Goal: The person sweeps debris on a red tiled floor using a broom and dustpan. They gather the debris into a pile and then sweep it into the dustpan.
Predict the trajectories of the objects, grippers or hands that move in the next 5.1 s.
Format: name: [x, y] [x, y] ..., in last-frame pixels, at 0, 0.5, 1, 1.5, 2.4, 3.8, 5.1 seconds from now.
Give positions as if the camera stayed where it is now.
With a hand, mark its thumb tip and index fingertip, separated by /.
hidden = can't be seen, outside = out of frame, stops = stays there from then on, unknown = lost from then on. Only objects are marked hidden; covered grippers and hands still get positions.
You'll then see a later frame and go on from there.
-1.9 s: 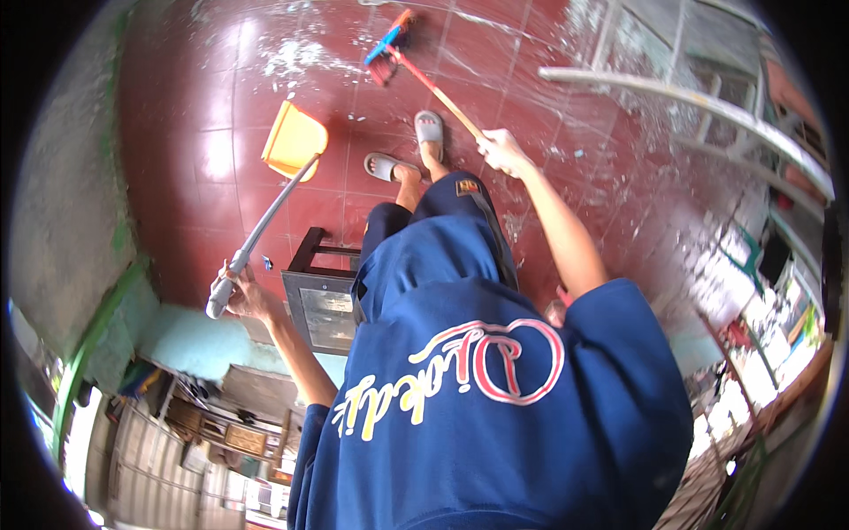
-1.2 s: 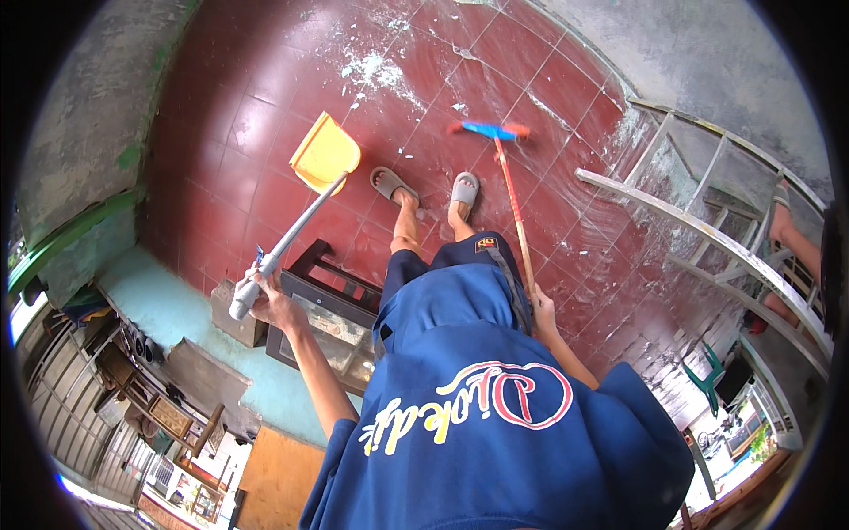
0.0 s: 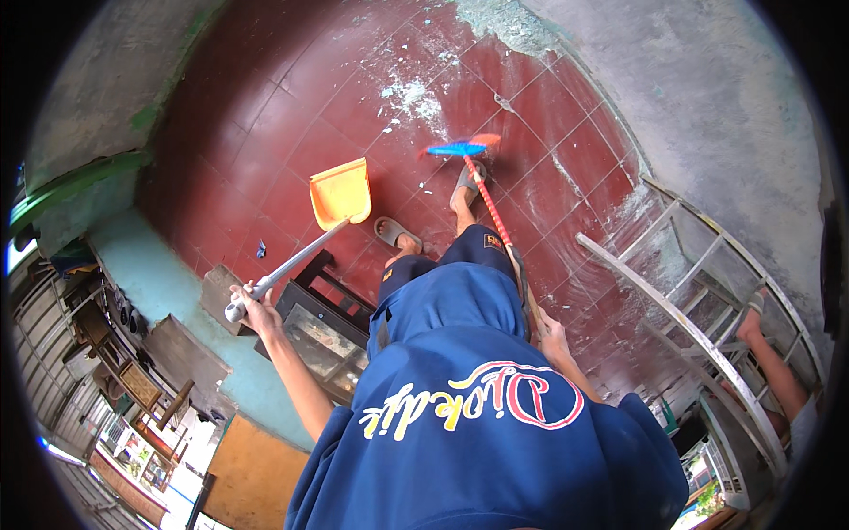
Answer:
red and blue broom: [488, 201] [446, 127] [419, 109] [392, 135] outside outside outside
orange long-handled dustpan: [340, 220] [305, 234] [289, 260] [300, 210] [331, 113] [265, 72] [237, 35]
left hand: [232, 289]/[243, 292] [226, 314]/[232, 317] [229, 305]/[239, 308] [221, 308]/[232, 314] [236, 217]/[250, 223] [199, 149]/[210, 151] [175, 99]/[184, 102]
right hand: [538, 317]/[535, 304] [458, 171]/[453, 179] [469, 206]/[459, 205] [437, 124]/[432, 129] [497, 20]/[487, 25] outside outside

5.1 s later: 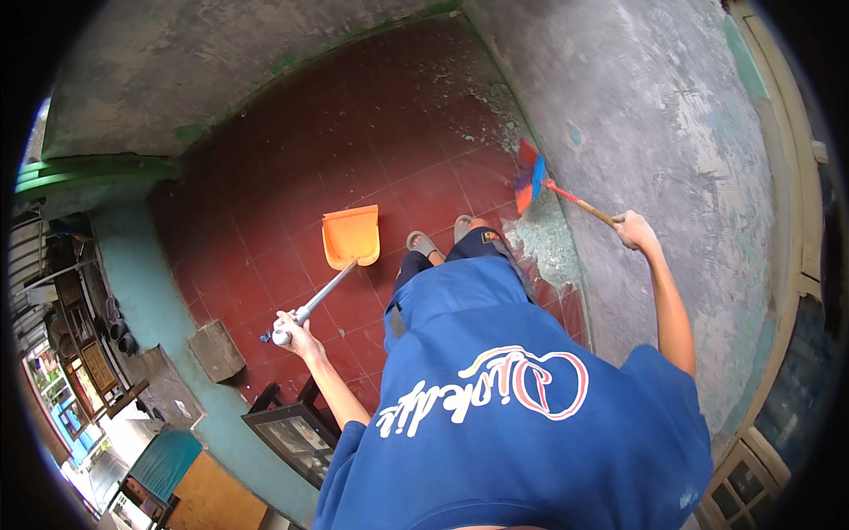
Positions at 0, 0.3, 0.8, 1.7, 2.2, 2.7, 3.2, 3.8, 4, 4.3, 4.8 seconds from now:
red and blue broom: [572, 197] [482, 116] [411, 68] [528, 143] [563, 221] [575, 179] [489, 31] [529, 118] [546, 168] [562, 219] [568, 229]
orange long-handled dustpan: [352, 261] [345, 249] [374, 193] [400, 207] [395, 301] [395, 243] [415, 148] [426, 198] [426, 234] [426, 276] [440, 285]
left hand: [279, 313]/[288, 319] [276, 288]/[286, 296] [255, 286]/[267, 289] [295, 291]/[298, 291] [305, 318]/[313, 324] [297, 279]/[305, 286] [288, 241]/[294, 249] [313, 269]/[312, 276] [330, 286]/[334, 296] [348, 332]/[353, 339] [350, 330]/[356, 338]
right hand: [617, 225]/[614, 222] [553, 165]/[550, 158] [462, 89]/[460, 89] [565, 181]/[566, 178] [590, 271]/[588, 265] [619, 258]/[616, 248] [510, 65]/[509, 64] [564, 174]/[562, 170] [580, 225]/[577, 221] [586, 276]/[583, 270] [584, 302]/[583, 293]

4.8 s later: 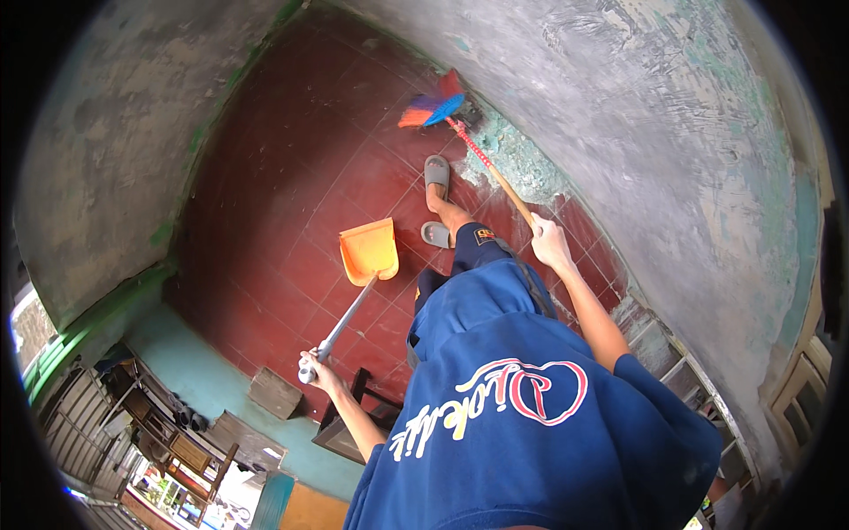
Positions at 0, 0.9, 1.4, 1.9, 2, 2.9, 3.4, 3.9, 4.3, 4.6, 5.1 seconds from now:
red and blue broom: [479, 154] [462, 109] [480, 108] [448, 112] [438, 111] [508, 161] [400, 124] [392, 85] [403, 52] [375, 52] [435, 89]
orange long-handled dustpan: [373, 276] [340, 185] [347, 184] [345, 214] [342, 216] [315, 247] [330, 241] [332, 245] [330, 251] [333, 244] [335, 251]
pile of pale green paint debris: [515, 159] [515, 159] [515, 159] [515, 159] [515, 159] [513, 176] [514, 164] stops
left hand: [303, 354]/[313, 357] [252, 239]/[262, 247] [252, 228]/[262, 235] [247, 276]/[257, 280] [246, 285]/[257, 289] [252, 303]/[262, 306] [263, 315]/[274, 316] [273, 340]/[285, 342] [278, 347]/[290, 349] stops
right hand: [537, 227]/[534, 216] [536, 197]/[525, 188] [554, 194]/[543, 186] [519, 182]/[515, 173] [508, 176]/[506, 167] [566, 205]/[564, 198] [491, 167]/[482, 157] [460, 100]/[460, 99] [478, 75]/[474, 70] [421, 66]/[420, 63] [485, 111]/[483, 106]

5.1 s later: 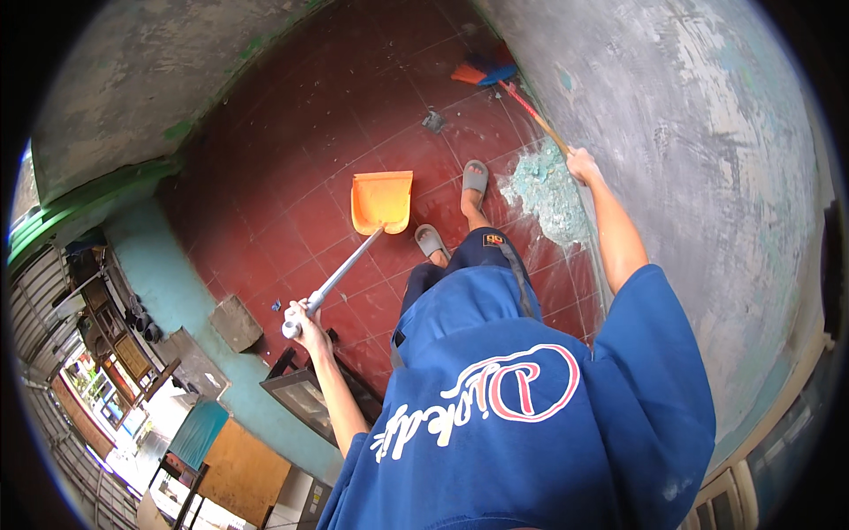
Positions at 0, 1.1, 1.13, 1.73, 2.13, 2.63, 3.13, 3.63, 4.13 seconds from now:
red and blue broom: [531, 111] [520, 256] [519, 257] [598, 273] [567, 337] [572, 361] [587, 328] [574, 264] [570, 259]
orange long-handled dustpan: [379, 228] [372, 299] [375, 299] [443, 256] [539, 239] [581, 209] [602, 204] [594, 176] [596, 165]
left hand: [292, 304]/[300, 310] [298, 308]/[303, 313] [294, 310]/[300, 315] [363, 281]/[361, 288] [511, 226]/[497, 230] [601, 185]/[589, 178] [631, 185]/[618, 175] [623, 162]/[610, 152] [624, 162]/[612, 151]
right hand: [566, 155]/[565, 148] [542, 315]/[542, 311] [537, 316]/[538, 311] [605, 326]/[604, 323] [543, 407]/[538, 415] [510, 412]/[511, 410] [546, 327]/[546, 328] [529, 272]/[525, 275] [527, 280]/[527, 285]

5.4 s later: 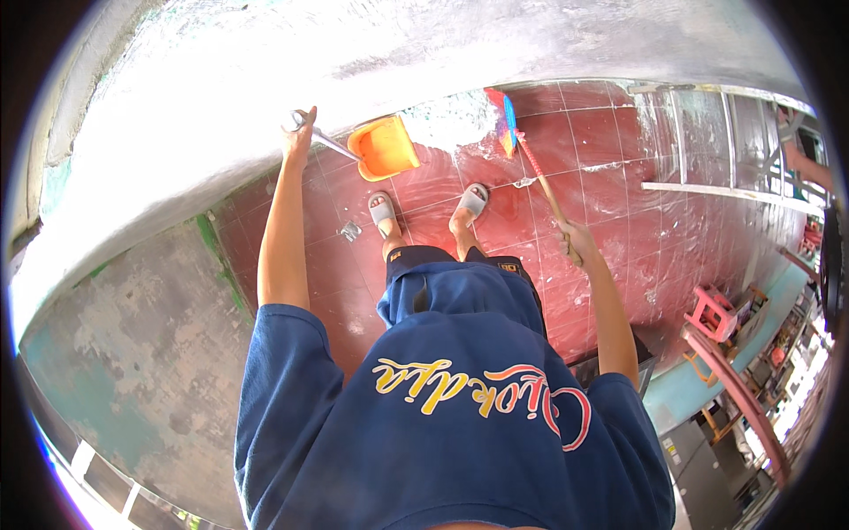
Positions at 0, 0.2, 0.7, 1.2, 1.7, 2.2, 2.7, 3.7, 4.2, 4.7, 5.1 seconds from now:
red and blue broom: [533, 162] [538, 165] [538, 165] [530, 165] [546, 162] [578, 159] [602, 174] [608, 168] [604, 165] [593, 181] [549, 141]
orange long-handled dustpan: [366, 155] [364, 157] [358, 159] [333, 162] [363, 151] [471, 172] [525, 173] [524, 122] [518, 116] [516, 140] [518, 149]
left hand: [314, 108]/[308, 117] [280, 120]/[266, 127] [254, 153]/[241, 157] [277, 134]/[267, 134] [357, 148]/[352, 134] [433, 123]/[433, 136] [485, 115]/[486, 126] [469, 27]/[470, 37] [507, 43]/[500, 49] [489, 110]/[495, 120] [538, 148]/[536, 161]
right hand: [561, 221]/[558, 225] [569, 223]/[567, 228] [569, 218]/[566, 223] [559, 221]/[557, 224] [576, 217]/[574, 219] [617, 190]/[612, 191] [652, 215]/[650, 214] [666, 226]/[656, 219] [661, 232]/[653, 222] [645, 258]/[638, 242] [615, 223]/[611, 203]

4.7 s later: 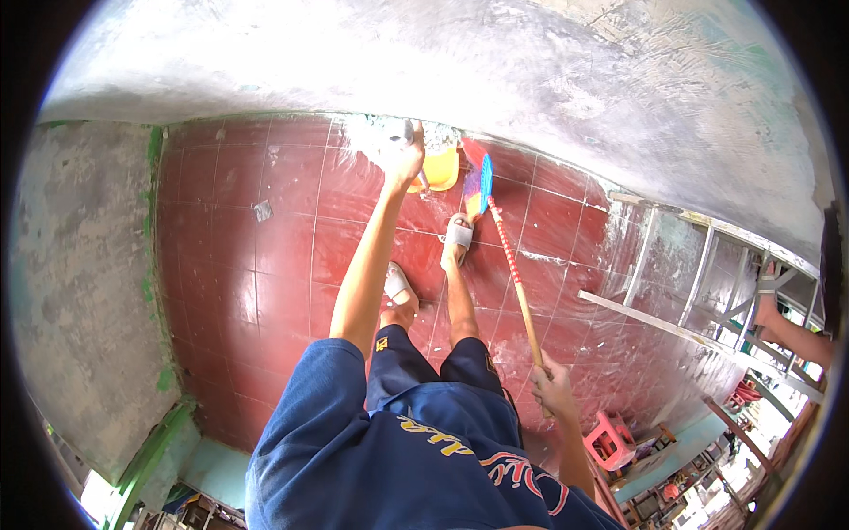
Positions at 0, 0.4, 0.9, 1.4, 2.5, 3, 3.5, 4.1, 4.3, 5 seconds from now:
red and blue broom: [511, 260] [474, 193] [476, 211] [482, 205] [456, 156] [475, 208] [459, 153] [485, 209] [495, 208] [529, 212]
orange long-handled dustpan: [430, 172] [424, 181] [421, 188] [425, 190] [425, 187] [422, 185] [427, 181] [430, 191] [433, 185] [389, 209]
pile of pale green paint debris: [378, 136] [391, 139] [384, 145] [405, 154] [402, 153] [401, 150] [405, 153] [404, 154] [412, 154] [405, 160]
left hand: [414, 126]/[417, 140] [449, 190]/[442, 204] [451, 195]/[444, 208] [455, 200]/[446, 215] [441, 203]/[438, 220] [433, 205]/[429, 224] [433, 210]/[430, 227] [454, 240]/[438, 220] [455, 201]/[449, 213] [319, 248]/[331, 270]
right hand: [536, 371]/[536, 350] [514, 317]/[520, 292] [522, 265]/[521, 251] [565, 283]/[559, 262] [544, 229]/[536, 209] [556, 269]/[549, 254] [554, 216]/[544, 201] [558, 276]/[553, 263] [576, 282]/[570, 270] [594, 357]/[592, 338]

